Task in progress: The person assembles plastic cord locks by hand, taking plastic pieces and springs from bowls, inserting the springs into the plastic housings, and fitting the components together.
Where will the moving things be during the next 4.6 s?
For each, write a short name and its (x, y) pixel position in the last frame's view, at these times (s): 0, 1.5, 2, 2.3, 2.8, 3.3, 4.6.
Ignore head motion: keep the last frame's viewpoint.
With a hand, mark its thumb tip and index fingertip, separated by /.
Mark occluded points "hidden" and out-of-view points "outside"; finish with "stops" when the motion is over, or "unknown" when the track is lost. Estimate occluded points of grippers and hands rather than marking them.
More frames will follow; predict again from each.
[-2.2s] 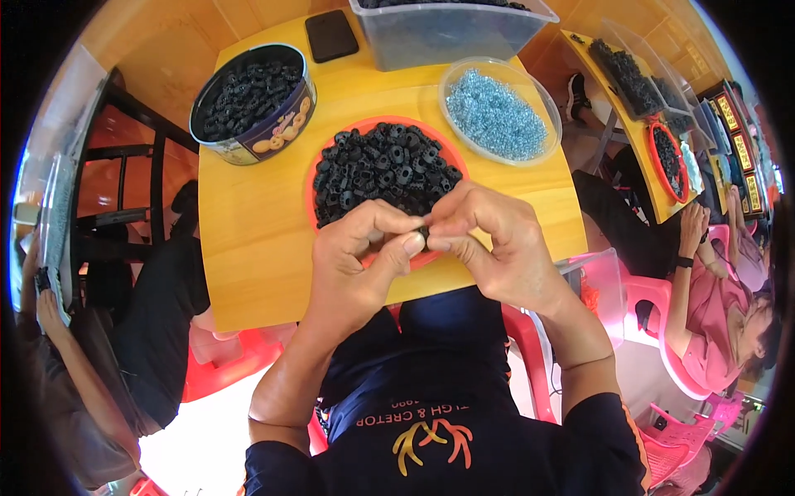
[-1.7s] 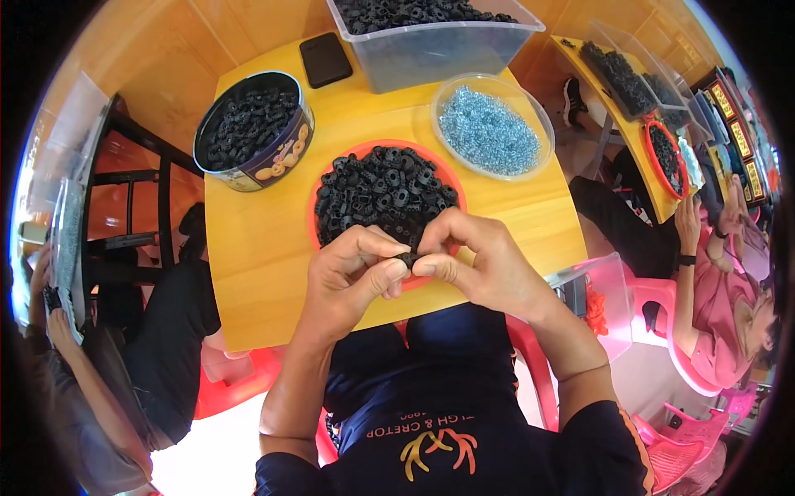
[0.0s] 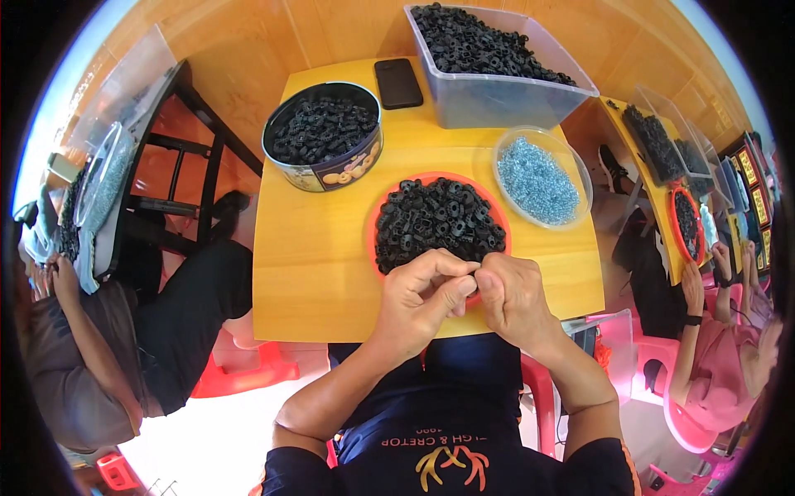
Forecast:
black plastic cord lock housing: hidden hidden hidden (475, 257) (468, 265) (469, 268) (458, 273)
left hand: (467, 280)/(473, 274) (333, 170)/(326, 148) (400, 280)/(406, 264) (421, 280)/(425, 266) (459, 276)/(458, 260) (460, 280)/(461, 260) (451, 280)/(454, 265)
right hand: (473, 271)/(487, 284) (493, 265)/(500, 257) (470, 272)/(467, 262) (482, 267)/(480, 249) (482, 264)/(472, 252) (484, 273)/(482, 258) (553, 171)/(559, 161)

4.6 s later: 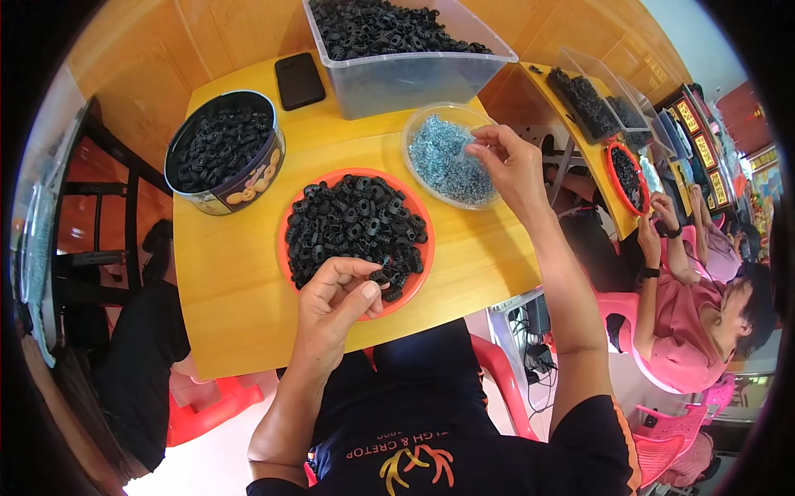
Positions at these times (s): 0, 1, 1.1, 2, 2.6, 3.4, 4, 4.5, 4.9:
black plastic cord lock housing: (379, 278) (374, 273) (374, 272) (375, 270) (381, 266) (373, 268) (375, 268) (383, 261) (382, 268)
small metal spring: hidden hidden hidden hidden hidden hidden (466, 152) (422, 226) (391, 258)
right hand: (472, 147)/(478, 136) (488, 142)/(475, 132) (492, 137)/(483, 126) (483, 148)/(475, 139) (478, 147)/(469, 140) (470, 159)/(469, 154) (470, 156)/(472, 149) (433, 220)/(426, 215) (402, 256)/(394, 249)

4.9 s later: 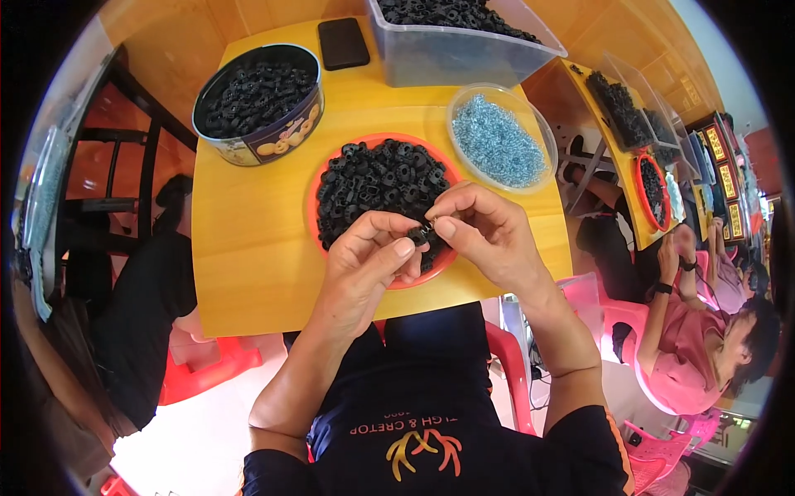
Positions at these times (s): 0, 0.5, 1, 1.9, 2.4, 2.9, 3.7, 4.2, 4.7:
black plastic cord lock housing: (419, 236) (393, 233) (317, 213) (324, 234) (329, 232) (330, 234) (340, 245) (382, 248) (389, 244)
small metal spring: (430, 226) (397, 230) (318, 209) (325, 230) (329, 229) (332, 229) (343, 241) (387, 245) hidden
left hand: (406, 241)/(413, 222) (381, 240)/(387, 223) (302, 226)/(312, 203) (309, 244)/(319, 224) (314, 242)/(322, 220) (318, 243)/(325, 221) (328, 254)/(335, 235) (372, 256)/(376, 237) (383, 252)/(383, 235)
right hand: (442, 226)/(434, 217) (448, 232)/(439, 213) (468, 230)/(463, 219) (419, 292)/(417, 273) (413, 289)/(415, 268) (415, 291)/(412, 277) (402, 283)/(394, 273) (409, 255)/(398, 238) (414, 251)/(408, 232)

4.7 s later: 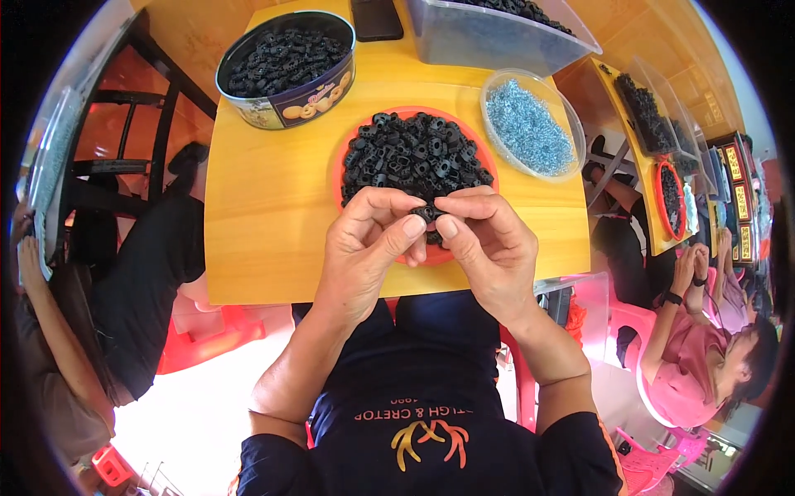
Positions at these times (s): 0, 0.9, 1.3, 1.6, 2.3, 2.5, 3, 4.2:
black plastic cord lock housing: (421, 215) (429, 220) (424, 208) (428, 218) (437, 237) (440, 233) (438, 224) (440, 213)
black plastic cord lock plunger: (436, 215) (436, 220) (433, 208) (436, 220) (452, 241) (453, 235) (466, 213) (454, 212)
left hand: (414, 222)/(414, 205) (425, 230)/(426, 219) (416, 215)/(416, 201) (420, 224)/(423, 211) (426, 245)/(431, 228) (430, 241)/(435, 224) (425, 228)/(432, 206) (431, 218)/(435, 205)
right hand: (446, 225)/(442, 203) (449, 224)/(449, 216) (442, 218)/(440, 205) (448, 225)/(448, 213) (451, 256)/(464, 244) (453, 258)/(470, 240) (474, 225)/(463, 210) (466, 220)/(461, 203)

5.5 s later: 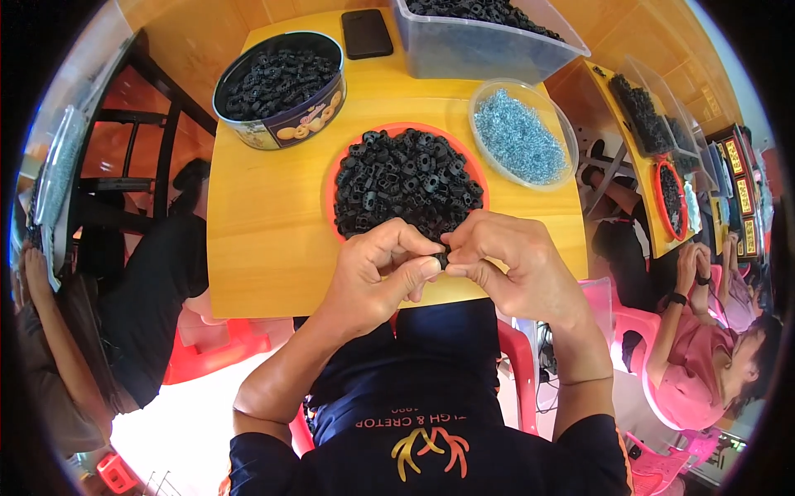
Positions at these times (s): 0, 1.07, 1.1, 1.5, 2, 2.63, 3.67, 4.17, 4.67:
black plastic cord lock housing: (440, 260) (415, 233) (415, 230) (432, 223) hidden hidden hidden hidden hidden
black plastic cord lock plunger: (445, 259) (421, 233) (422, 230) hidden hidden hidden hidden hidden hidden
left hand: (433, 264)/(433, 256) (410, 235)/(411, 229) (409, 233)/(410, 227) (420, 229)/(421, 209) (433, 248)/(413, 251) (437, 225)/(423, 243) outside outside outside
right hand: (456, 267)/(469, 263) (428, 237)/(437, 237) (428, 234)/(437, 235) (435, 220)/(451, 227) (430, 239)/(457, 244) (430, 232)/(454, 243) (479, 240)/(484, 221) (473, 239)/(479, 223) (474, 240)/(468, 225)

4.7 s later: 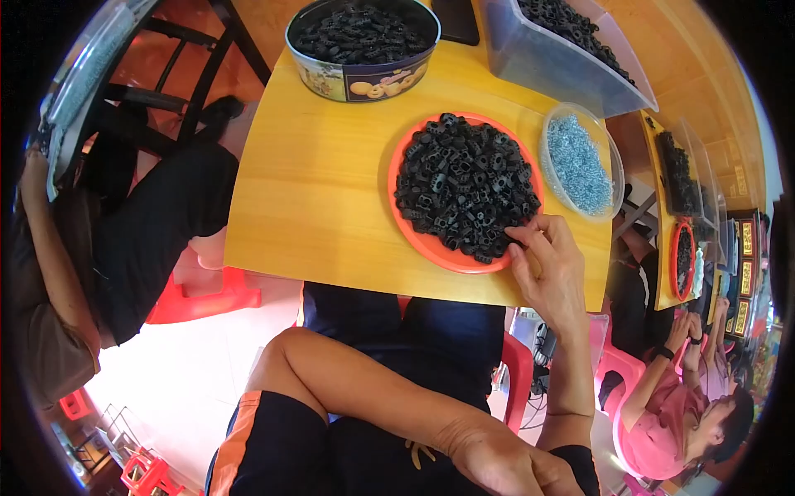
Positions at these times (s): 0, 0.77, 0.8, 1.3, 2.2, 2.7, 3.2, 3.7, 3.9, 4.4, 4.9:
black plastic cord lock housing: hidden hidden hidden hidden (540, 239) (540, 258) (491, 236) (485, 233) (484, 234) (495, 223) (604, 159)
left hand: outside outside outside outside outside (523, 293)/(525, 244) (484, 249)/(496, 228) (481, 244)/(492, 224) (480, 243)/(489, 223) (495, 234)/(502, 213) (607, 169)/(604, 157)
right hand: (519, 249)/(518, 234) (523, 253)/(527, 236) (523, 253)/(528, 236) (521, 251)/(527, 238) (555, 242)/(540, 239) (557, 255)/(532, 250) (557, 228)/(553, 221) (588, 186)/(587, 177) (596, 176)/(596, 169) (604, 170)/(599, 164) (623, 170)/(615, 161)

